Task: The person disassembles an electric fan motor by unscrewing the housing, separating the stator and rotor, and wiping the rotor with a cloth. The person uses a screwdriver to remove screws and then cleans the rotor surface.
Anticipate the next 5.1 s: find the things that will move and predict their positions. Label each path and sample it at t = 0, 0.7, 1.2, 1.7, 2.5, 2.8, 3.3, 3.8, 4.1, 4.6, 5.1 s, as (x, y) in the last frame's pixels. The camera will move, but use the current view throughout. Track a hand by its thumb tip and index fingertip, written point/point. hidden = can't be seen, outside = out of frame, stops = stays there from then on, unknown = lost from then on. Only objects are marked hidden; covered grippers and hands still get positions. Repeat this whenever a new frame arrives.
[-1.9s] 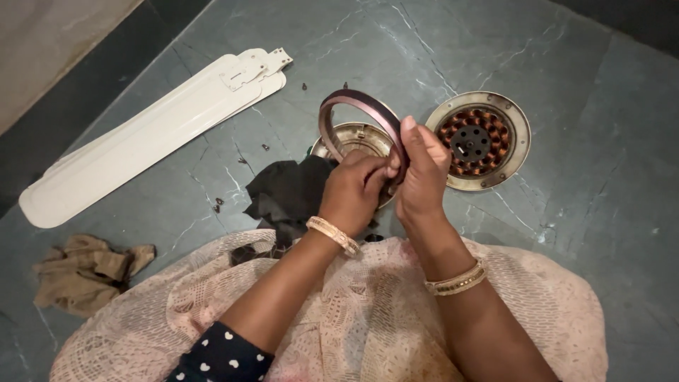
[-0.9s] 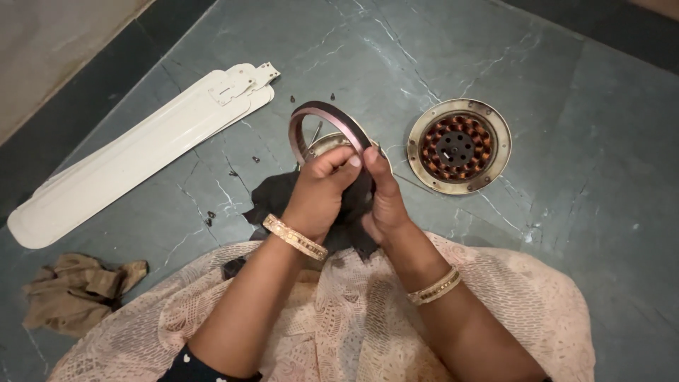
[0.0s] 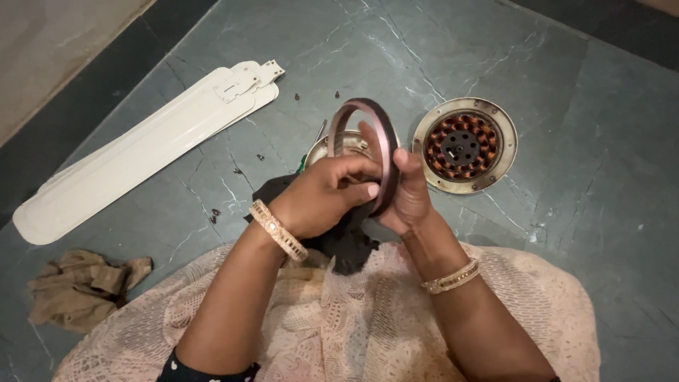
metal rotor ring: (363, 156) (355, 161) (349, 168) (349, 167) (379, 144) (368, 148) (356, 158) (374, 144) (388, 137) (371, 146) (362, 157)
black cloth: (329, 225) (335, 217) (322, 204) (331, 201) (294, 206) (309, 216) (319, 209) (292, 202) (294, 200) (322, 187) (316, 187)
left hand: (373, 192)/(383, 182) (347, 146)/(359, 136) (310, 122)/(305, 116) (334, 133)/(326, 117) (368, 189)/(379, 179) (341, 162)/(348, 151) (327, 143)/(337, 121) (350, 176)/(360, 159) (375, 189)/(381, 177) (354, 144)/(343, 97) (339, 129)/(345, 107)
right hand: (400, 152)/(356, 126) (380, 176)/(345, 165) (371, 196)/(334, 141) (370, 195)/(346, 140) (410, 155)/(377, 104) (405, 156)/(359, 109) (392, 161)/(342, 121) (408, 148)/(370, 110) (421, 146)/(387, 103) (398, 148)/(353, 128) (394, 153)/(341, 122)

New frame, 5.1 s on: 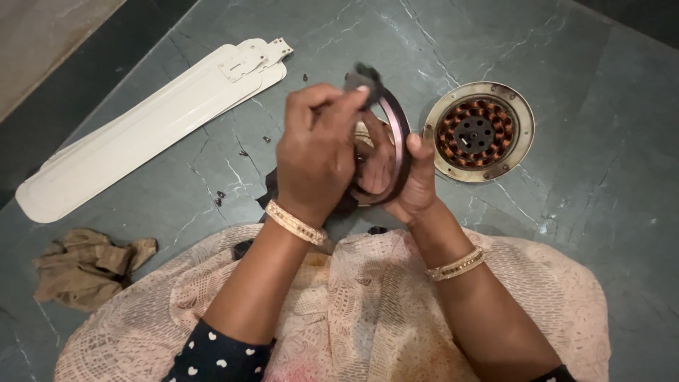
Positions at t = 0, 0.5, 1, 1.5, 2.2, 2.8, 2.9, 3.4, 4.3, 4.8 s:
metal rotor ring: (377, 143) (362, 153) (367, 148) (361, 155) (353, 159) (363, 166) (362, 166) (365, 154) (355, 135) (359, 164)
black cloth: (329, 175) (328, 172) (323, 178) (316, 181) (312, 182) (332, 187) (331, 188) (325, 179) (320, 180) (326, 186)
left hand: (355, 113)/(363, 89) (340, 111)/(330, 89) (343, 122)/(326, 109) (337, 115)/(328, 87) (330, 119)/(313, 114) (346, 142)/(360, 122) (344, 137)/(354, 117) (338, 127)/(320, 111) (322, 117)/(312, 113) (337, 137)/(347, 121)
right hand: (414, 140)/(355, 106) (392, 162)/(343, 121) (405, 169)/(348, 117) (396, 166)/(342, 116) (399, 169)/(349, 107) (384, 117)/(376, 159) (391, 115)/(375, 158) (413, 116)/(380, 157) (436, 113)/(378, 150) (383, 117)/(366, 159)

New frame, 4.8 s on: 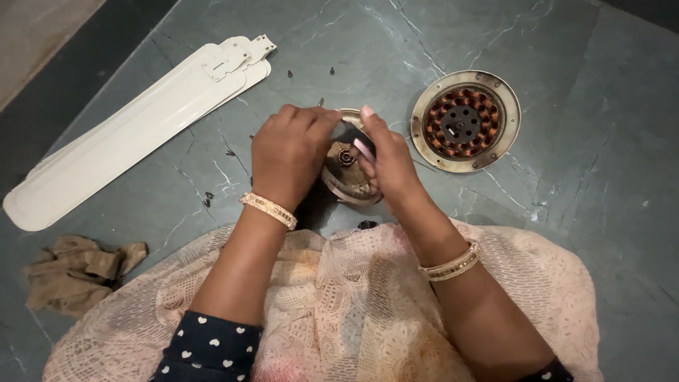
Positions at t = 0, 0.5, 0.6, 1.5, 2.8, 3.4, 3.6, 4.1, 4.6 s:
metal rotor ring: (348, 159) (353, 141) (353, 135) (345, 124) (343, 152) (342, 142) (344, 141) (344, 136) (356, 131)
black cloth: (316, 183) (311, 176) (312, 177) (317, 178) (312, 181) (312, 180) (313, 180) (313, 178) (301, 171)
left hand: (325, 133)/(334, 116) (323, 123)/(302, 123) (323, 124)/(305, 130) (326, 123)/(321, 141) (305, 136)/(312, 106) (318, 124)/(300, 111) (319, 124)/(302, 113) (322, 126)/(293, 98) (298, 102)/(281, 93)
right hand: (370, 111)/(355, 153) (412, 103)/(379, 146) (419, 105)/(382, 144) (419, 116)/(379, 145) (388, 105)/(365, 151) (363, 124)/(364, 150) (356, 130)/(364, 150) (392, 128)/(376, 150) (411, 117)/(389, 141)

